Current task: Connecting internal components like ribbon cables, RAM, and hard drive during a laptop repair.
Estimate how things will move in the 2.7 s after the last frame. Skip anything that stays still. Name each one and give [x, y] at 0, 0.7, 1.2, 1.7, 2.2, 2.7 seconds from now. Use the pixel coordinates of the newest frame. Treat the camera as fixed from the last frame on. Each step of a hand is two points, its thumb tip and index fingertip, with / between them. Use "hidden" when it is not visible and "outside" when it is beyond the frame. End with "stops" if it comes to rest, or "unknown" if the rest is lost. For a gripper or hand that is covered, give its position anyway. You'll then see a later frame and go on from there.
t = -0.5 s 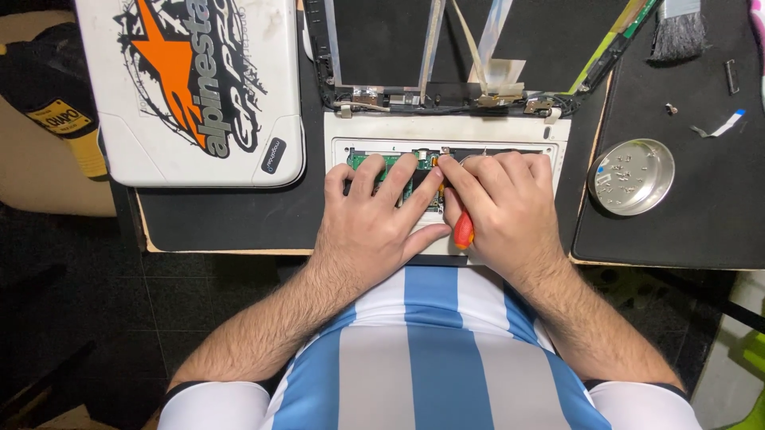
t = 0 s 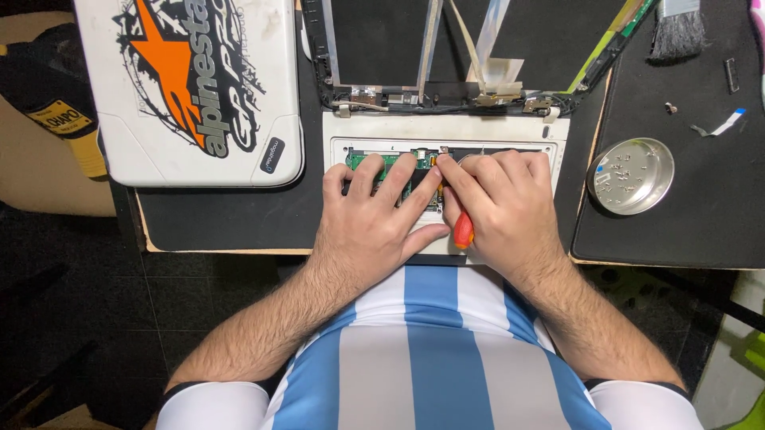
red-handled screwdriver: [464, 227] [463, 226] [464, 226] [469, 223] [479, 233] [542, 288]
left hand: [449, 227]/[435, 173] [449, 227]/[427, 167] [430, 216]/[424, 156] [419, 199]/[424, 156] [433, 194]/[424, 159] [420, 212]/[427, 167]
right hand: [448, 180]/[442, 161] [448, 179]/[442, 163] [452, 179]/[442, 160] [458, 179]/[454, 174] [465, 183]/[461, 187] [518, 238]/[512, 242]

